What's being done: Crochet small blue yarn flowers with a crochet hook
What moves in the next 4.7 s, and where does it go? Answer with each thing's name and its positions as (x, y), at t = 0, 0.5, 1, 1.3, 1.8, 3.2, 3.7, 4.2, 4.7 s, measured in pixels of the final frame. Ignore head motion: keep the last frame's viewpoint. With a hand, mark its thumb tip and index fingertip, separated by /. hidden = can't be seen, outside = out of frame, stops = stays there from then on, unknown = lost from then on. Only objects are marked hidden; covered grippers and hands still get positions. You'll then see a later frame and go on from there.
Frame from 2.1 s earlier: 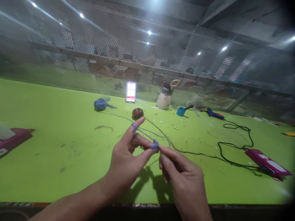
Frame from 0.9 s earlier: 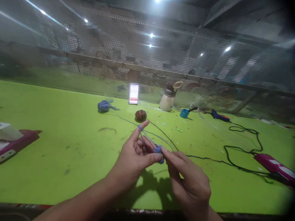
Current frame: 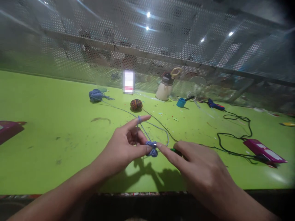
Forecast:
blue crocheted yarn flower: (152, 149) (153, 154) (155, 155) (154, 155) (152, 152) (154, 156) stops
crochet hook: (170, 149) (158, 152) (166, 151) (166, 151) (163, 151) (167, 150) (168, 152) (168, 155) (168, 155)
left hand: (156, 147)/(149, 116) (157, 152)/(158, 129) (159, 155)/(165, 137) (162, 151)/(162, 134) (158, 150)/(160, 126) (162, 154)/(162, 136) (160, 154)/(160, 143) (160, 154)/(153, 146) (160, 154)/(153, 120)
right hand: (174, 157)/(158, 146) (175, 159)/(156, 154) (170, 155)/(156, 147) (169, 154)/(156, 147) (164, 154)/(153, 146) (177, 158)/(167, 152) (180, 160)/(168, 153) (170, 159)/(165, 157) (172, 160)/(165, 158)

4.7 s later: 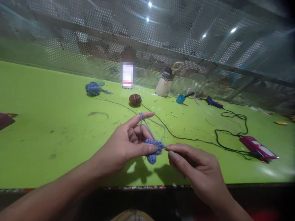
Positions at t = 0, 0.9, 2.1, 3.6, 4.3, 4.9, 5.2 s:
blue crocheted yarn flower: (153, 150) (154, 156) (155, 157) (155, 143) (146, 136) stops
crochet hook: (167, 150) (170, 153) (165, 151) (166, 138) (155, 132) (156, 132) (156, 135)
left hand: (159, 148)/(153, 114) (162, 154)/(139, 105) (163, 154)/(153, 112) (138, 123)/(134, 133) (149, 129)/(147, 112) (151, 130)/(145, 113) (152, 133)/(146, 111)
right hand: (171, 155)/(165, 152) (176, 157)/(168, 155) (165, 154)/(157, 139) (168, 145)/(161, 136) (158, 136)/(151, 130) (157, 135)/(151, 129) (155, 137)/(148, 133)

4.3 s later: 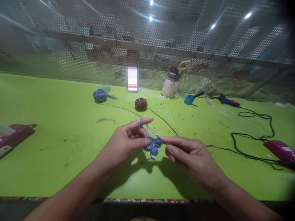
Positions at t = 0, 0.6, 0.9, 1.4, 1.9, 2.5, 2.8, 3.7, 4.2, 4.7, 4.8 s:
blue crocheted yarn flower: (153, 146) (156, 145) (154, 145) (155, 139) (156, 148) (157, 157) (157, 158) (153, 137) (156, 147) (153, 152) (153, 154)
crochet hook: (163, 142) (164, 141) (164, 144) (162, 136) (166, 142) (166, 152) (164, 153) hidden hidden (163, 149) (163, 151)
left hand: (156, 140)/(153, 119) (158, 140)/(151, 119) (159, 142)/(152, 117) (156, 139)/(153, 119) (159, 145)/(157, 127) (162, 150)/(162, 131) (162, 149)/(163, 133) (157, 142)/(160, 123) (163, 146)/(156, 121) (159, 145)/(160, 133) (159, 147)/(160, 137)
right hand: (166, 146)/(158, 139) (165, 144)/(159, 137) (163, 146)/(155, 141) (162, 140)/(158, 133) (168, 150)/(162, 139) (183, 158)/(164, 154) (190, 161)/(164, 157) (168, 148)/(157, 137) (169, 154)/(158, 142) (182, 163)/(159, 148) (181, 164)/(159, 151)

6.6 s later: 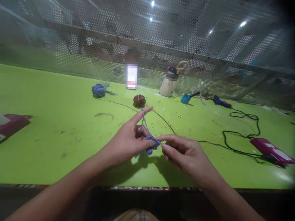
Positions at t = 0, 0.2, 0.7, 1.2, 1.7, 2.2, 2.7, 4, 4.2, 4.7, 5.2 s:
blue crocheted yarn flower: (152, 145) (150, 137) (151, 137) (152, 140) (152, 141) (153, 142) (153, 141) (154, 138) (156, 140) (155, 141) (152, 139)
crochet hook: (161, 144) (159, 140) (161, 138) (167, 139) (166, 138) (166, 140) (166, 139) (161, 136) (161, 135) (161, 136) (158, 139)
left hand: (161, 142)/(150, 108) (154, 138)/(156, 108) (157, 135)/(147, 108) (155, 138)/(150, 112) (156, 137)/(151, 113) (159, 138)/(153, 114) (160, 139)/(155, 113) (159, 136)/(149, 106) (159, 137)/(147, 106) (161, 139)/(149, 111) (152, 138)/(158, 111)
right hand: (160, 146)/(153, 142) (155, 141)/(153, 139) (160, 140)/(158, 137) (169, 143)/(163, 139) (174, 144)/(165, 141) (174, 145)/(166, 142) (175, 146)/(167, 142) (166, 142)/(161, 141) (163, 141)/(159, 140) (162, 142)/(160, 144) (156, 140)/(156, 142)

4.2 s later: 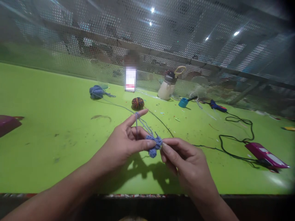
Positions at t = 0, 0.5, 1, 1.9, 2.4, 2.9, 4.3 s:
crochet hook: (160, 139) (159, 141) (156, 143) (169, 145) (169, 146) (170, 151) (160, 139)
left hand: (158, 143)/(146, 110) (159, 144)/(148, 115) (150, 142)/(157, 115) (162, 143)/(151, 116) (163, 143)/(153, 119) (160, 143)/(157, 123) (159, 144)/(154, 122)
right hand: (162, 147)/(158, 145) (161, 148)/(158, 149) (155, 145)/(154, 147) (172, 151)/(166, 147) (177, 152)/(170, 149) (172, 154)/(167, 152) (162, 143)/(150, 136)

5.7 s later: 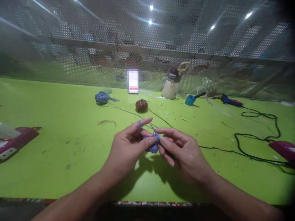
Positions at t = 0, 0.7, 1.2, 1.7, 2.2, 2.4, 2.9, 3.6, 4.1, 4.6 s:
blue crocheted yarn flower: (153, 143) (153, 148) (151, 150) (150, 149) (152, 154) (151, 154) (155, 145) (152, 145) (150, 152) (150, 153)
crochet hook: (158, 137) (168, 139) (165, 140) (165, 143) (164, 143) (163, 146) (160, 143) (158, 144) (161, 144) (167, 146)
left hand: (159, 137)/(153, 120) (159, 141)/(155, 125) (157, 141)/(154, 128) (154, 141)/(152, 135) (160, 146)/(160, 132) (159, 146)/(157, 121) (152, 146)/(159, 119) (152, 145)/(157, 117) (158, 146)/(146, 116) (157, 145)/(150, 117)
right hand: (160, 138)/(154, 134) (172, 142)/(164, 137) (176, 142)/(168, 142) (175, 144)/(167, 145) (171, 145)/(164, 146) (168, 148)/(163, 151) (161, 147)/(157, 149) (157, 145)/(159, 151) (162, 148)/(160, 150) (175, 151)/(169, 150)

